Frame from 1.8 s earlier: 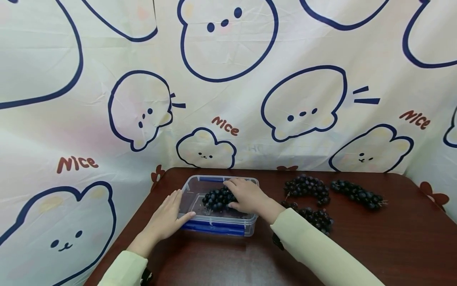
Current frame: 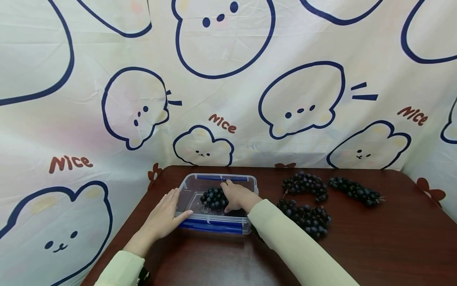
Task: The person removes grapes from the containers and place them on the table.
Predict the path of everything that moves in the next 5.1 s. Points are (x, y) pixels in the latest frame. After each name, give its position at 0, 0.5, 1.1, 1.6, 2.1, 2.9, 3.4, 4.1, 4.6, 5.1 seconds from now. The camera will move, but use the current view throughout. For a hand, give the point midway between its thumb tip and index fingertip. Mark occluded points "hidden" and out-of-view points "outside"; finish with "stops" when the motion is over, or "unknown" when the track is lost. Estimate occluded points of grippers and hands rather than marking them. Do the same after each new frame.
bunch of dark grapes: (224, 198) (221, 199) (220, 199) (220, 199) (219, 199) (217, 197) (217, 191) (220, 184) (223, 180) (227, 171)
right hand: (217, 197) (219, 197) (218, 196) (214, 195) (213, 192) (209, 189) (208, 186) (212, 179) (217, 174) (221, 165)

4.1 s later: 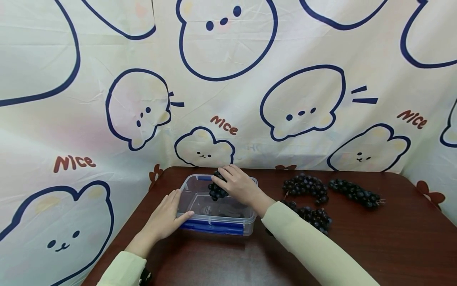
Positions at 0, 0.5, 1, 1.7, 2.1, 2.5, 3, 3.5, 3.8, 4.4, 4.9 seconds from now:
bunch of dark grapes: (221, 185) (225, 180) (229, 172) (244, 163) (257, 157) (277, 153) (303, 156) (325, 161) (338, 167) (357, 178) (367, 188)
right hand: (214, 179) (218, 175) (223, 166) (240, 157) (253, 151) (275, 147) (303, 150) (329, 155) (339, 161) (355, 173) (368, 182)

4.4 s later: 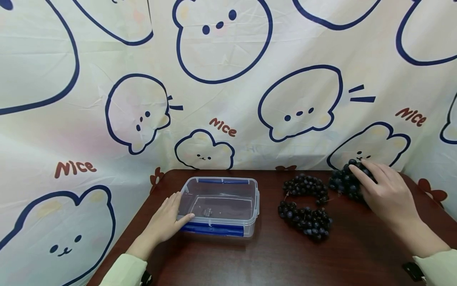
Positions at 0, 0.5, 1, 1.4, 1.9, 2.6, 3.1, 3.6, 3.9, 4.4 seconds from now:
bunch of dark grapes: (355, 177) (366, 187) (366, 197) (366, 205) (366, 213) (369, 221) (371, 226) stops
right hand: (353, 172) (367, 181) (369, 193) (370, 200) (370, 209) (374, 216) (379, 222) (381, 226) stops

